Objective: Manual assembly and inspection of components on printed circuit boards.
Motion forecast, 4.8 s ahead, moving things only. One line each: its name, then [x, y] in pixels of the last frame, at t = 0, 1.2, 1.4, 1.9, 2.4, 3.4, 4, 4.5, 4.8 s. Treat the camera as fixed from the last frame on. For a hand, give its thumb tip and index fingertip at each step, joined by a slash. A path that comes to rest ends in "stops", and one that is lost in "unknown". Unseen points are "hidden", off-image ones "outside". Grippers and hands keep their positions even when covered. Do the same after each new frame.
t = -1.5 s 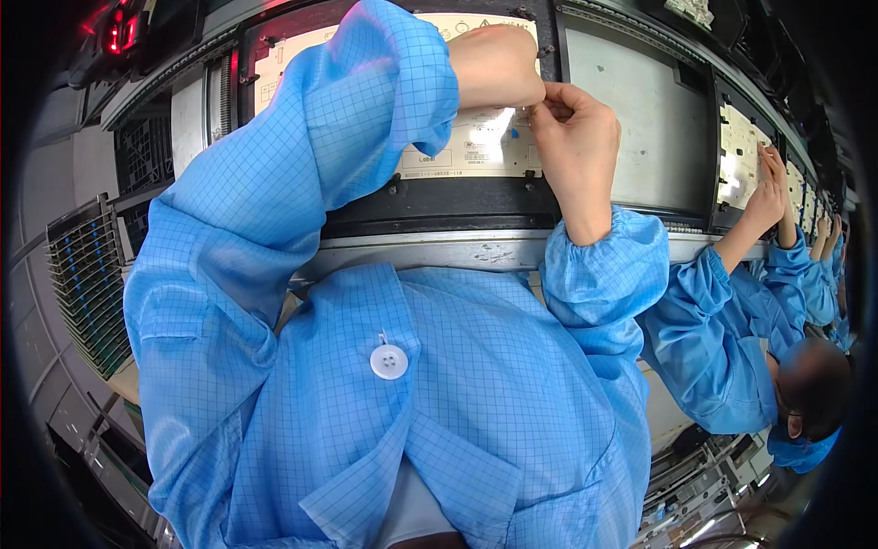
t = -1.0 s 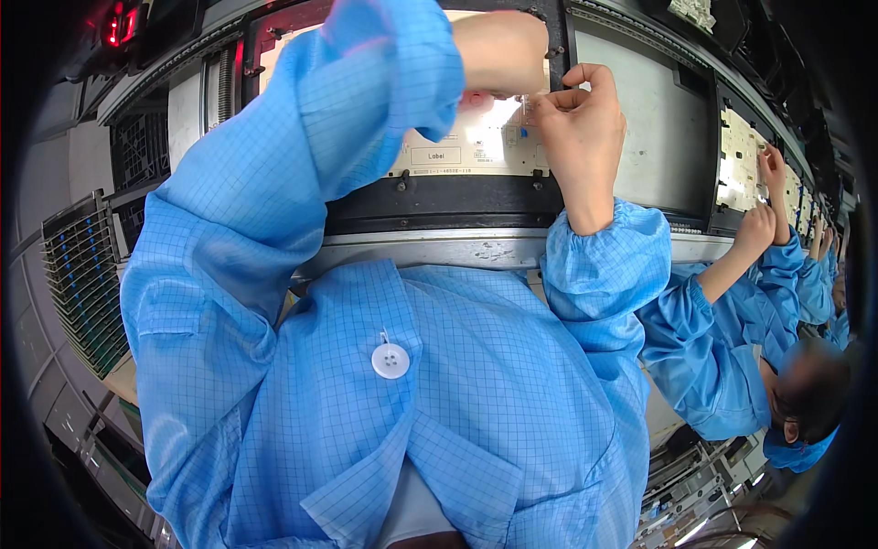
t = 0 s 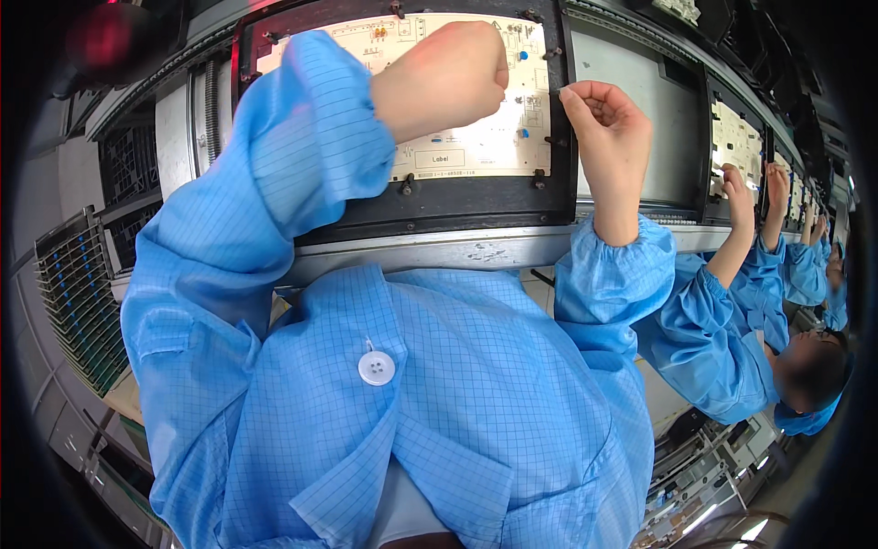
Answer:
black PCB carrier tray: hidden hidden hidden hidden hidden [273, 455] [288, 481] [165, 393] [245, 156]
left hand: [489, 89]/[487, 84] [516, 81]/[502, 76] [521, 79]/[512, 74] [436, 83]/[439, 71] outside [295, 504]/[304, 522] [339, 524]/[340, 523] [218, 505]/[198, 489] [167, 293]/[167, 281]
right hand: [565, 91]/[566, 86] [554, 102]/[566, 86] [550, 107]/[561, 89] [479, 88]/[479, 81] unknown

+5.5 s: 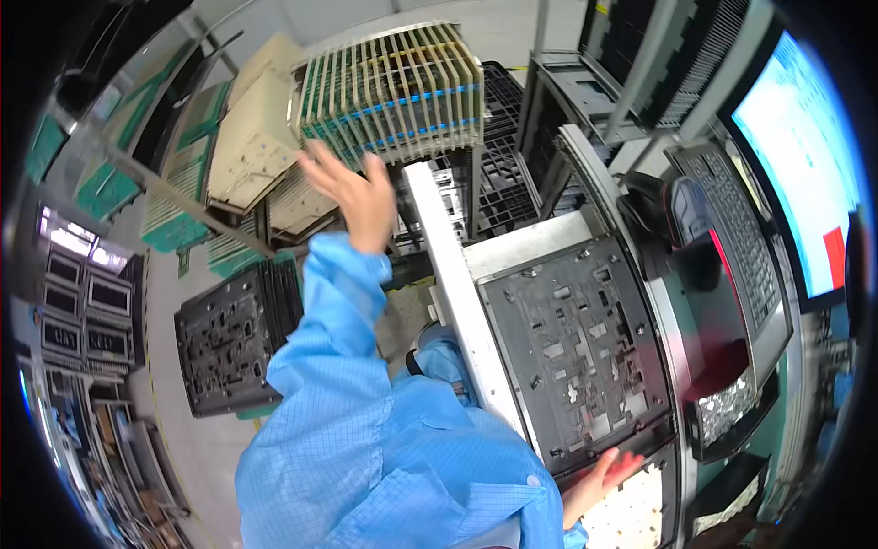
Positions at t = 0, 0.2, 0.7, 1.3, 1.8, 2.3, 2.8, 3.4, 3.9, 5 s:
cream and green circuit board: [300, 110] [289, 115] [298, 101] [308, 180] [631, 354] [582, 350] [576, 360] stops
left hand: [375, 162]/[325, 148] [305, 135]/[276, 124] [304, 127]/[292, 108] [272, 316]/[213, 266] [617, 236]/[634, 220] [576, 254]/[602, 244] [574, 323]/[611, 316] [525, 313]/[547, 313] [508, 290]/[522, 297] [580, 271]/[598, 267]
right hand: [617, 453]/[638, 451] [649, 453]/[676, 448] [630, 420]/[653, 398] [393, 336]/[388, 278] [656, 421]/[674, 397] [638, 421]/[670, 410] [643, 439]/[661, 427] [622, 466]/[635, 456] [589, 459]/[601, 453] [634, 453]/[653, 441]

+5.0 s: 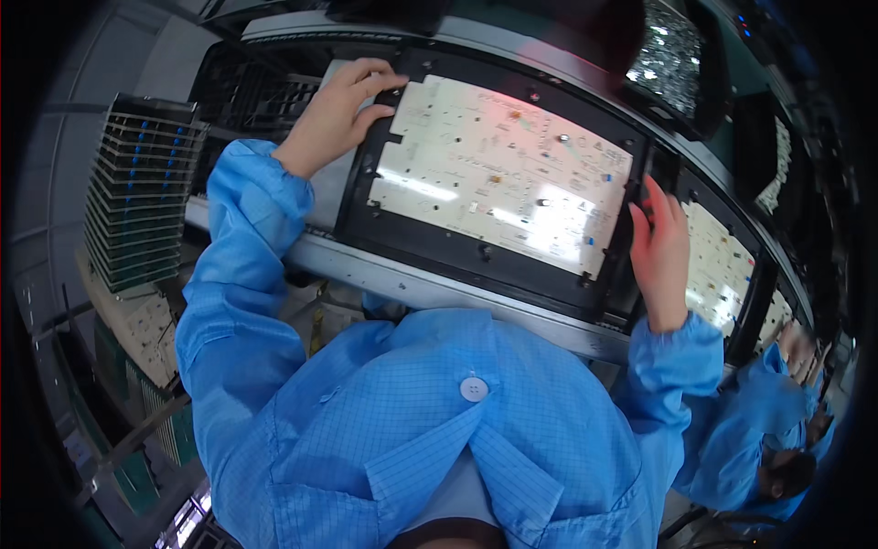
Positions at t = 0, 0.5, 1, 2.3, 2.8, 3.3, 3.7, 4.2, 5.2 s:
bunch of small metal terminals: hidden hidden hidden [681, 74] [609, 201] [574, 205] stops
left hand: [385, 106]/[397, 83] [407, 73]/[407, 55] [417, 77]/[426, 69] [553, 87]/[523, 81] [537, 153]/[503, 154] [585, 193]/[590, 185] [606, 157]/[601, 151] [596, 143]/[591, 142] [599, 146]/[596, 140]
right hand: [640, 208]/[647, 180] [627, 177]/[640, 148] [620, 142]/[627, 149] [662, 70]/[655, 65] [609, 195]/[605, 181] [657, 231]/[657, 224] [656, 221]/[646, 216] [680, 231]/[670, 224] [664, 200]/[659, 191]

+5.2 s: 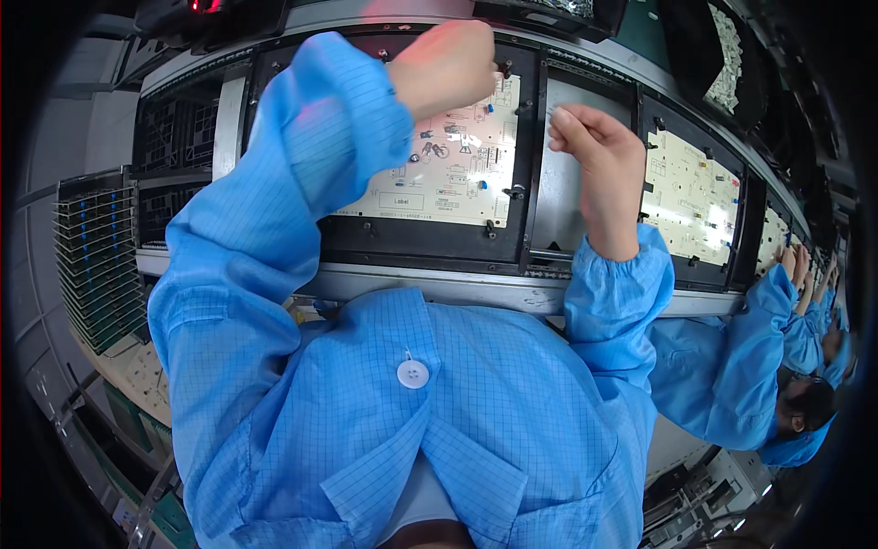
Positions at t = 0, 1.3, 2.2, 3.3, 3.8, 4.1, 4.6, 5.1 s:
left hand: [471, 75]/[469, 70] [474, 73]/[475, 64] [475, 73]/[465, 72] [488, 70]/[476, 66] [425, 127]/[422, 122] [427, 126]/[430, 121] [461, 125]/[467, 122] [471, 142]/[468, 143]
right hand: [562, 110]/[556, 102] [481, 143]/[483, 137] [547, 121]/[550, 121] [528, 81]/[541, 66] [518, 79]/[540, 57] [509, 93]/[524, 69] [526, 130]/[531, 127] [567, 140]/[572, 138]

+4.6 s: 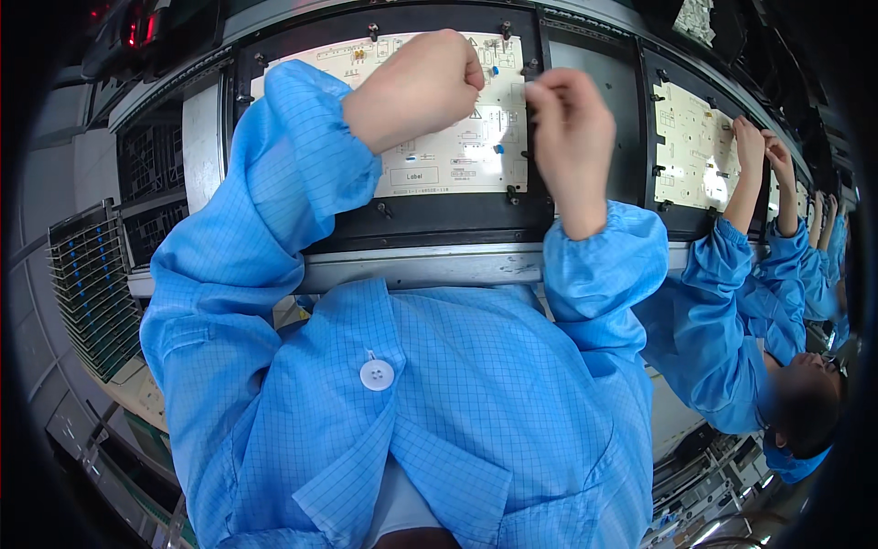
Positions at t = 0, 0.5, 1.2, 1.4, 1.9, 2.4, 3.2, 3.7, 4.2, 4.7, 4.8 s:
left hand: [463, 89]/[468, 87] [476, 107]/[472, 109] [489, 97]/[481, 94] [471, 80]/[462, 74] [459, 84]/[461, 70] [449, 92]/[443, 89] [497, 106]/[479, 109] [516, 110]/[487, 112] [469, 89]/[440, 91] [481, 48]/[467, 42] outside
right hand: [534, 89]/[538, 86] [577, 97]/[581, 94] [540, 107]/[543, 92] [528, 110]/[545, 92] [520, 112]/[529, 93] [505, 109]/[498, 98] [604, 117]/[599, 109] [569, 113]/[568, 108] [557, 119]/[558, 104] [589, 128]/[598, 107] [608, 134]/[619, 117]

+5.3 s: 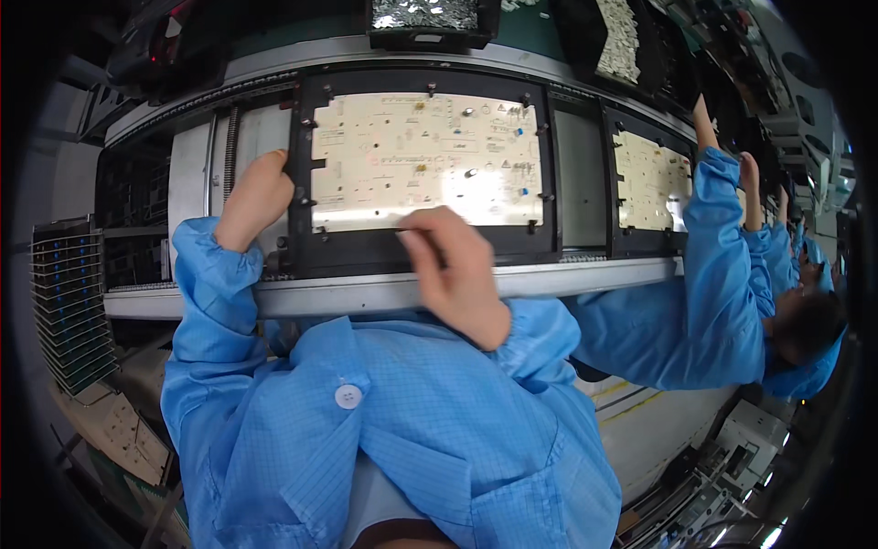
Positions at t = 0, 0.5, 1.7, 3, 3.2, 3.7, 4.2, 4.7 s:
black PCB carrier tray: [425, 165] [596, 157] stops
cream and green circuit board: [425, 159] [595, 157] stops
black PCB carrier tray: hidden hidden outside [309, 176] [326, 164] stops
cream and green circuit board: hidden hidden hidden hidden [68, 411] [65, 400] hidden [312, 90]
left hand: [282, 176]/[292, 165] [146, 485]/[119, 479] unknown
right hand: [413, 235]/[410, 223] [265, 306]/[225, 287] unknown

